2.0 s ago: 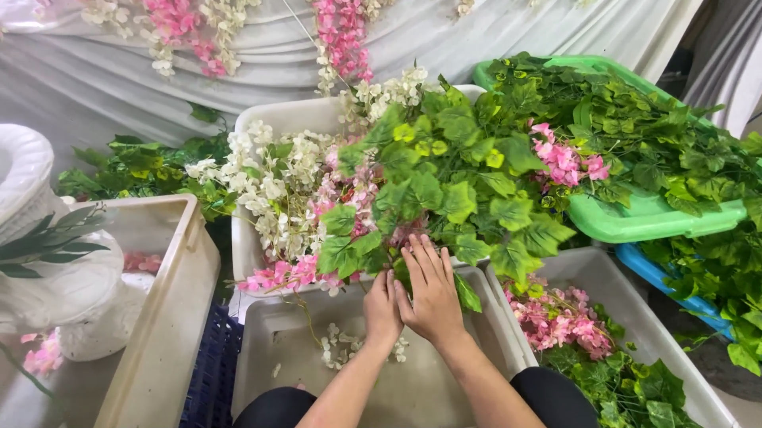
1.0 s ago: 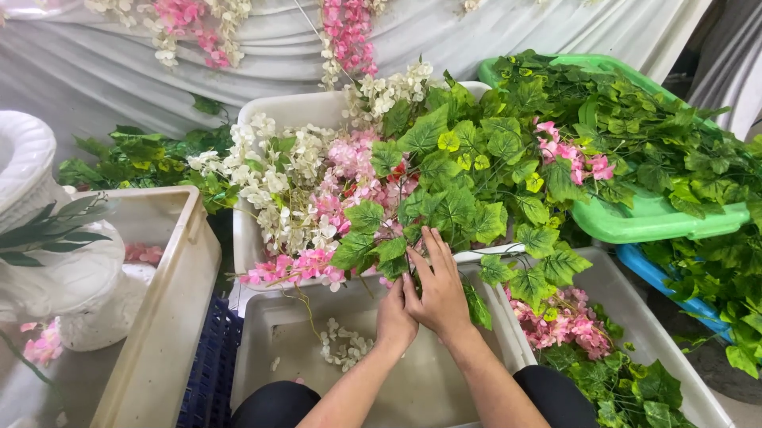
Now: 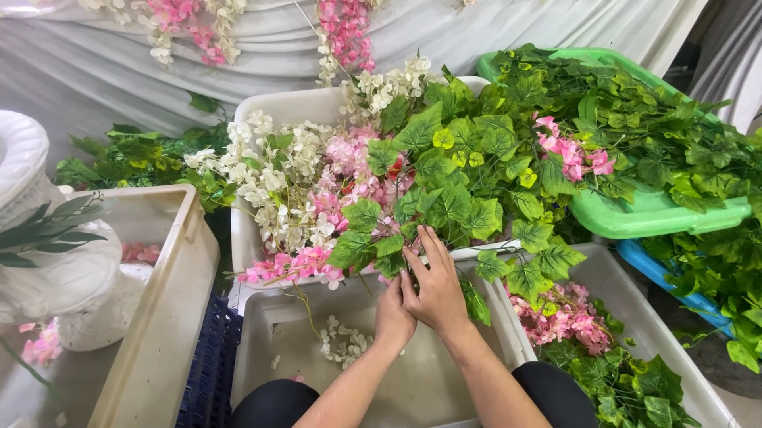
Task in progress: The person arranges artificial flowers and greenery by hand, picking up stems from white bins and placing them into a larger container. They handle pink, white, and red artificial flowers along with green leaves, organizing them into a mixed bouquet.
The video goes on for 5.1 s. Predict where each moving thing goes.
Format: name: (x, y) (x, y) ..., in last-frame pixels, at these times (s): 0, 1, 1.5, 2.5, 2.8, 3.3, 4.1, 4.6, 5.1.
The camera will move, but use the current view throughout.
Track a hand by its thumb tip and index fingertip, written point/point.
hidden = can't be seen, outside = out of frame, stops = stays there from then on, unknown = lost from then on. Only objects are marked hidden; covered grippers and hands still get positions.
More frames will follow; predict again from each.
green artificial ivy sprig: (448, 208) (455, 210) (461, 213) (466, 211) (462, 212) (438, 200) (455, 212) (449, 215) (465, 220)
left hand: (414, 288)/(415, 291) (414, 295)/(416, 290) (415, 299)/(418, 296) (415, 298)/(422, 290) (410, 298)/(416, 295) (396, 271)/(400, 269) (401, 284)/(408, 299) (401, 284)/(407, 296) (394, 293)/(397, 293)
right hand: (402, 270)/(404, 249) (405, 271)/(412, 244) (402, 272)/(403, 253) (406, 277)/(413, 236) (402, 278)/(413, 237) (404, 268)/(417, 230) (418, 267)/(425, 240) (416, 272)/(440, 238) (418, 279)/(431, 244)

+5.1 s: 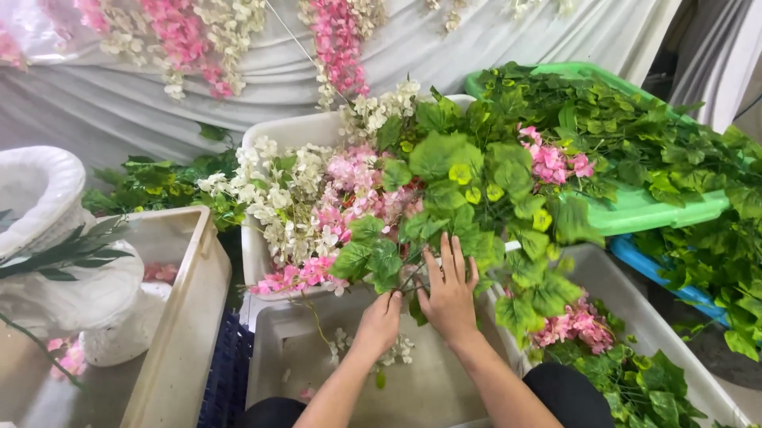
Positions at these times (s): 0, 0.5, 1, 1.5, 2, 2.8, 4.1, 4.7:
green artificial ivy sprig: (458, 226) (457, 234) (446, 226) (441, 226) (447, 233) (432, 230) (429, 233) (447, 243)
left hand: (396, 297)/(398, 298) (398, 295)/(396, 303) (397, 294)/(393, 288) (395, 286)/(399, 308) (394, 288)/(393, 310) (383, 287)/(388, 289) (378, 287)/(385, 291) (392, 295)/(401, 297)
right hand: (417, 283)/(427, 249) (423, 287)/(420, 249) (415, 281)/(420, 248) (414, 277)/(414, 253) (420, 269)/(432, 251) (409, 292)/(426, 248) (425, 271)/(443, 241) (444, 258)/(451, 241)

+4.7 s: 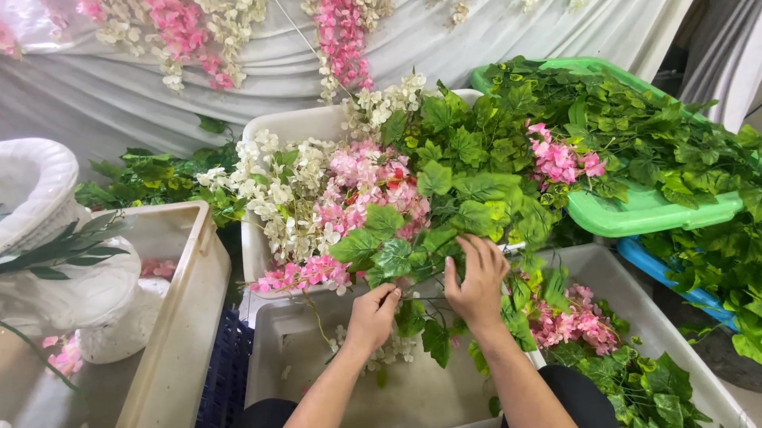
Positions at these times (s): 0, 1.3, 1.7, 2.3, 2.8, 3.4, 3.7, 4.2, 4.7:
right hand: (446, 256)/(454, 238) (446, 253)/(451, 241) (451, 251)/(448, 247) (449, 256)/(449, 256) (441, 263)/(436, 262) (436, 268)/(433, 268) (436, 270)/(434, 270) (441, 259)/(449, 263) (438, 262)/(441, 258)

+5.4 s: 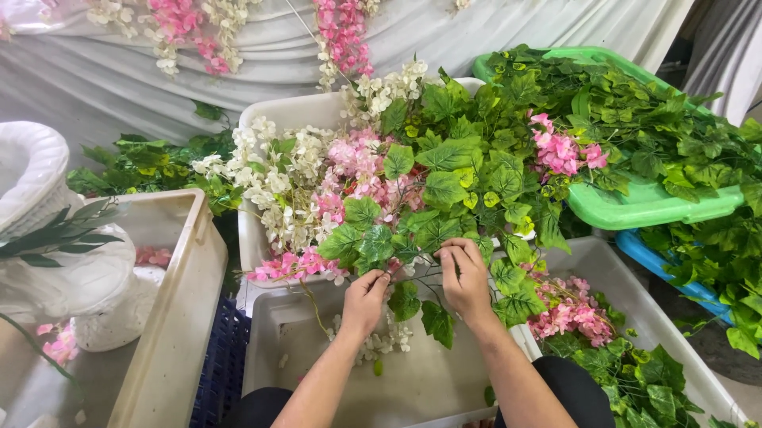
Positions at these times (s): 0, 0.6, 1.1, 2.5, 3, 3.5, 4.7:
green artificial ivy sprig: (444, 228) (444, 229) (442, 227) (455, 244) (461, 247) (456, 240) (453, 236)
left hand: (387, 280)/(395, 285) (388, 280)/(395, 286) (388, 280)/(395, 285) (396, 288)/(400, 289) (399, 291)/(402, 290) (394, 287)/(400, 292) (391, 284)/(398, 290)
right hand: (444, 251)/(435, 257) (440, 252)/(440, 260) (431, 257)/(435, 256) (454, 251)/(434, 235) (450, 263)/(438, 242) (443, 252)/(442, 246) (429, 262)/(436, 258)

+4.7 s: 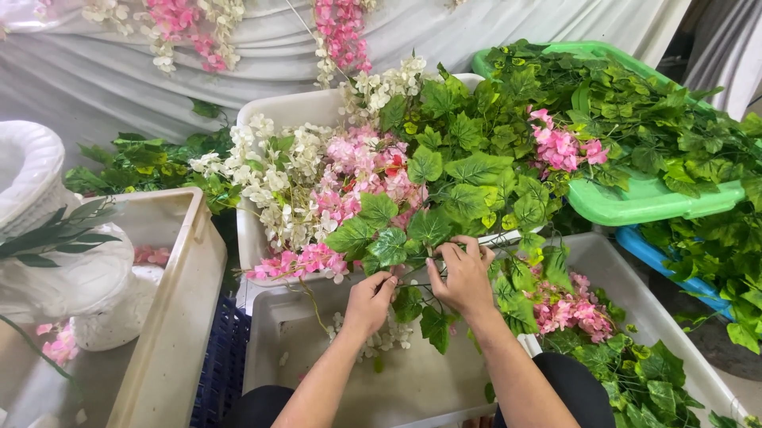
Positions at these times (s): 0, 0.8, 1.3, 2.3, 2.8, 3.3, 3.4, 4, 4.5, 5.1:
right hand: (429, 260)/(436, 255) (443, 250)/(450, 231) (448, 251)/(436, 230) (441, 265)/(441, 248) (440, 263)/(439, 241) (435, 256)/(437, 251) (434, 254)/(434, 250) (434, 256)/(433, 246) (429, 260)/(428, 254) (433, 254)/(432, 247)

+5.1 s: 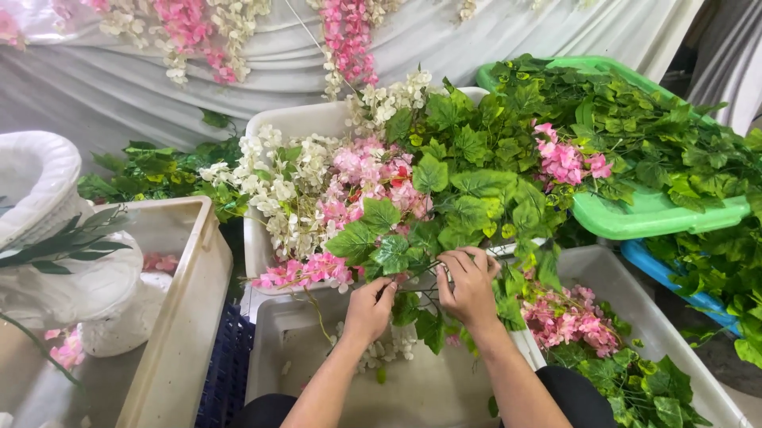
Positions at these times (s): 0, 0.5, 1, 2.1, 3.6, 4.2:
green artificial ivy sprig: (450, 238) (449, 236) (451, 238) (689, 220) (725, 403) (680, 416)
left hand: (392, 288)/(398, 290) (392, 289)/(398, 293) (396, 293)/(403, 299) (556, 288)/(559, 277) (579, 351)/(588, 356) (579, 394)/(579, 373)
right hand: (438, 263)/(437, 257) (434, 271)/(434, 251) (432, 273)/(427, 262) (594, 315)/(611, 286) (639, 390)/(648, 393) (628, 421)/(661, 415)

